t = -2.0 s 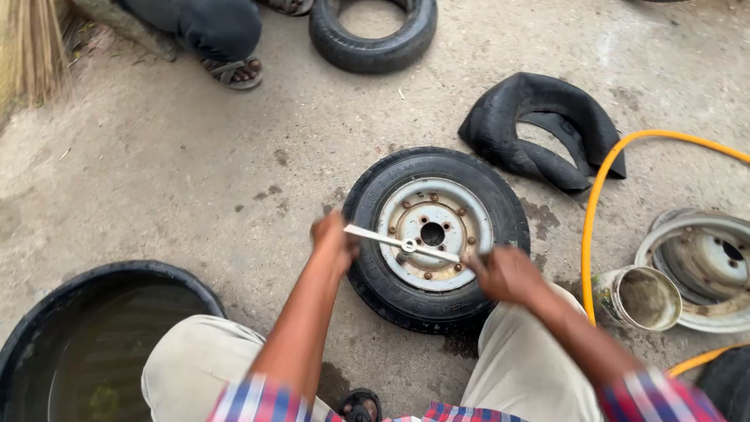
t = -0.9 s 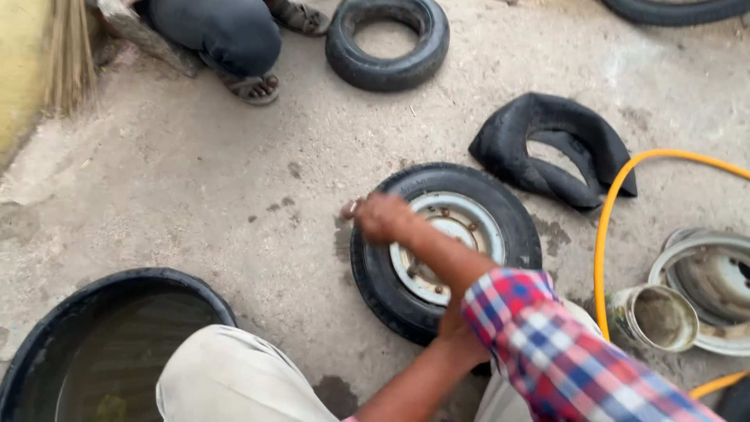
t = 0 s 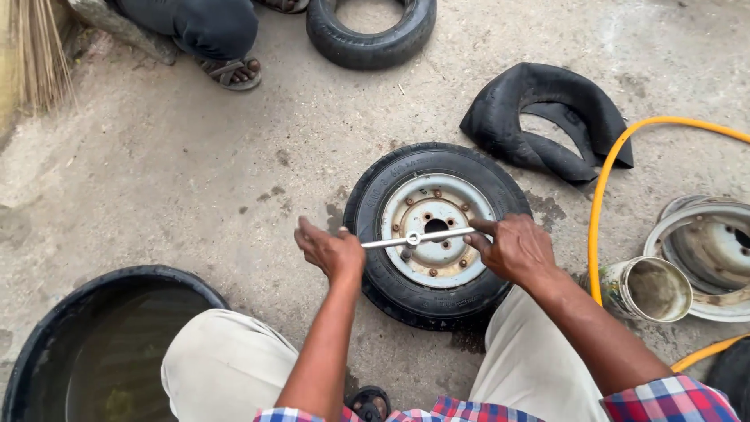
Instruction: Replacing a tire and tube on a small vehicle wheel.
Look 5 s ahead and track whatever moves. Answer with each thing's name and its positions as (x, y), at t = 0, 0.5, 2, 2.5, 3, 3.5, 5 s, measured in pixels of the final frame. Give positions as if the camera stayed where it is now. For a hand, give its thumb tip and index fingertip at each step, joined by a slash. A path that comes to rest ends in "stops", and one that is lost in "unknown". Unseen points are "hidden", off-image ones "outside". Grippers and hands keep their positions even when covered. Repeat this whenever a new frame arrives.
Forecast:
metal T-handle socket wrench: (412, 240) (412, 253) (402, 238) (407, 234) (402, 245) (403, 239) (415, 206)
left hand: (340, 226)/(292, 226) (419, 184)/(391, 148) (316, 227)/(292, 234) (361, 147)/(334, 157) (416, 182)/(379, 183) (421, 256)/(372, 220) (371, 245)/(370, 244)
right hand: (467, 243)/(474, 233) (411, 316)/(411, 331) (441, 200)/(455, 184) (445, 278)/(456, 293) (417, 313)/(434, 329) (441, 220)/(439, 190) (406, 223)/(407, 213)

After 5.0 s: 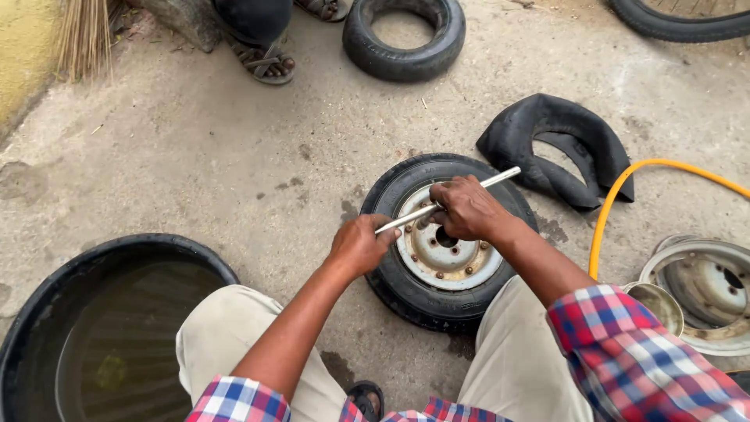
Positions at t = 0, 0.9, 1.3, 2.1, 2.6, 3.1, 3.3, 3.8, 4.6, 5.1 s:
metal T-handle socket wrench: (443, 204) (427, 208) (433, 202) (423, 214) (424, 201) (434, 203) (430, 203) (433, 219) (429, 212) (448, 220)
left hand: (396, 236)/(392, 236) (376, 234)/(346, 206) (320, 224)/(316, 228) (369, 180)/(364, 187) (497, 206)/(489, 192) (482, 287)/(472, 269) (400, 249)/(384, 258) (512, 300)/(492, 284) (394, 224)/(381, 235) (506, 244)/(498, 220)
right hand: (432, 219)/(434, 210) (421, 222)/(427, 211) (411, 209)/(427, 218) (471, 231)/(469, 243) (401, 263)/(392, 250) (408, 183)/(406, 170) (450, 178)/(462, 180) (373, 220)/(371, 208) (469, 200)/(489, 220) (375, 196)/(357, 212)

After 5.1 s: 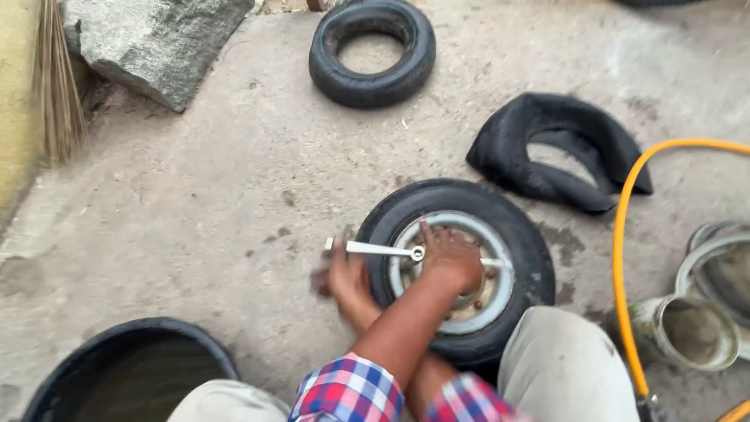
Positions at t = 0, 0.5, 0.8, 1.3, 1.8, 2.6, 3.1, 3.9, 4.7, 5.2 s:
metal T-handle socket wrench: (417, 253) (405, 255) (403, 247) (400, 254) (390, 250) (385, 245) (391, 247) (419, 248) (416, 215) (421, 220)
left hand: (478, 272)/(469, 245) (496, 311)/(487, 278) (392, 325)/(368, 330) (325, 255)/(299, 273) (385, 181)/(348, 157) (384, 296)/(341, 267) (336, 274)/(343, 265) (343, 295)/(331, 279) (302, 290)/(292, 281) (316, 290)/(306, 280)
right hand: (339, 239)/(325, 257) (371, 277)/(375, 265) (414, 194)/(442, 201) (459, 240)/(468, 233) (409, 315)/(416, 335) (404, 224)/(397, 175) (410, 241)/(438, 226) (416, 254)/(402, 248) (415, 224)/(410, 218) (416, 233)/(414, 226)

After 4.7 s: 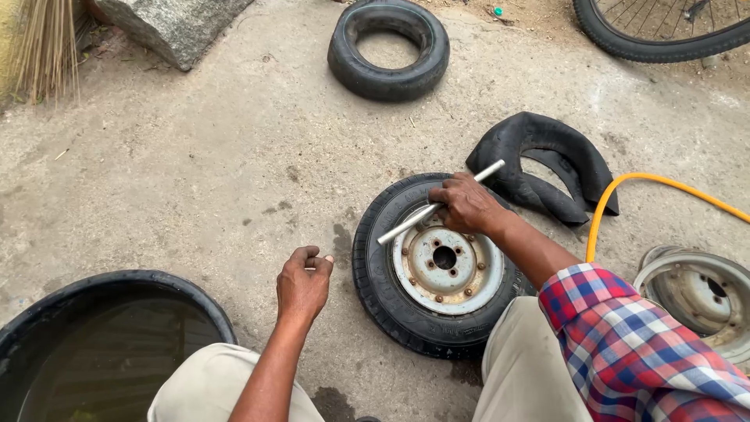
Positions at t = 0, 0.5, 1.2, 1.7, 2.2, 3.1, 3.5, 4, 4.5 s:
metal T-handle socket wrench: (441, 203) (442, 209) (425, 205) (425, 209) (425, 217) (445, 208) (436, 207) stops
left hand: (328, 259)/(315, 251) (340, 262)/(329, 252) (467, 261)/(458, 265) (390, 168)/(378, 171) (493, 216)/(494, 213) (429, 165)/(406, 181) (510, 262)/(501, 257) (531, 268)/(522, 233) (380, 175)/(357, 181)
right hand: (439, 211)/(434, 205) (436, 221)/(434, 214) (406, 205)/(436, 174) (466, 236)/(460, 245) (408, 275)/(402, 273) (471, 246)/(478, 268) (383, 245)/(388, 233) (399, 192)/(389, 184) (484, 200)/(490, 210)

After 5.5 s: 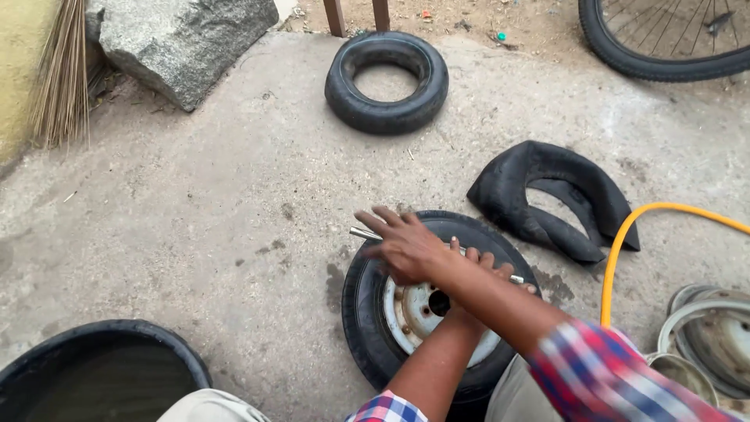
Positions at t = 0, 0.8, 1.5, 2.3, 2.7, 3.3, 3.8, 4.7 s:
metal T-handle socket wrench: (436, 254) (418, 255) (415, 251) (427, 254) (591, 309) outside (491, 410) (491, 410)
small wheel with black tire and silver rim: (441, 309) (441, 309) (441, 309) (441, 309) (441, 309) (427, 311) (437, 314) (400, 317)
yellow air hose with metal inflator: (609, 272) (609, 272) (609, 272) (609, 272) (609, 272) (609, 272) (609, 272) (606, 317)
left hand: (526, 295)/(503, 269) (366, 254)/(355, 274) (393, 211)/(358, 199) (387, 335)/(336, 297) (386, 327)/(337, 288) (417, 330)/(428, 322) (430, 331)/(436, 321) (435, 302)/(428, 308)
right hand: (396, 258)/(366, 257) (472, 244)/(483, 246) (447, 312)/(447, 334) (427, 267)/(419, 259) (577, 316)/(582, 310) outside (466, 400)/(475, 415) outside

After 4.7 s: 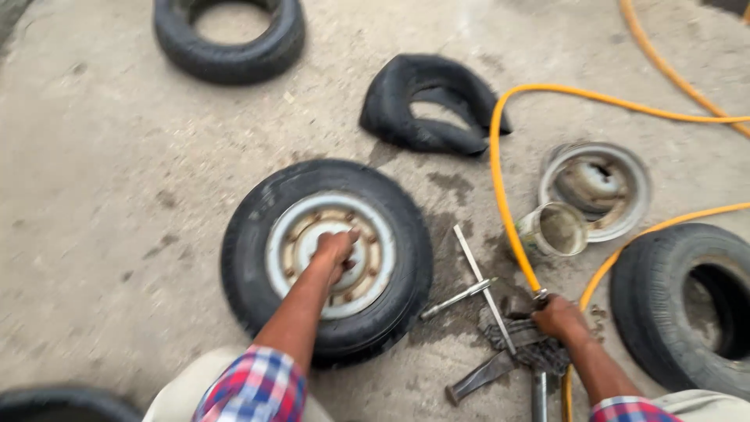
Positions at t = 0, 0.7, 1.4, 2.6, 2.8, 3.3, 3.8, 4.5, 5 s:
small wheel with black tire and silver rim: (329, 258) (348, 243) (341, 231) stops
yellow air hose with metal inflator: (500, 193) (540, 176) (454, 86) (417, 96) (420, 90) (431, 90) (429, 85) (445, 98) (454, 103)
left hand: (358, 232)/(354, 240) (337, 235)/(330, 230) (369, 292)/(336, 260) (369, 292)/(340, 270) (369, 293)/(344, 270) (371, 291)/(345, 269) (370, 290)/(343, 270) (352, 276)/(343, 268) (357, 280)/(351, 273)
right hand: (535, 313)/(542, 304) (563, 269)/(575, 264) (400, 135)/(400, 145) (368, 151)/(377, 156) (369, 152)/(376, 151) (375, 152)/(384, 160) (374, 149)/(383, 155) (385, 155)/(397, 149) (390, 155)/(397, 166)

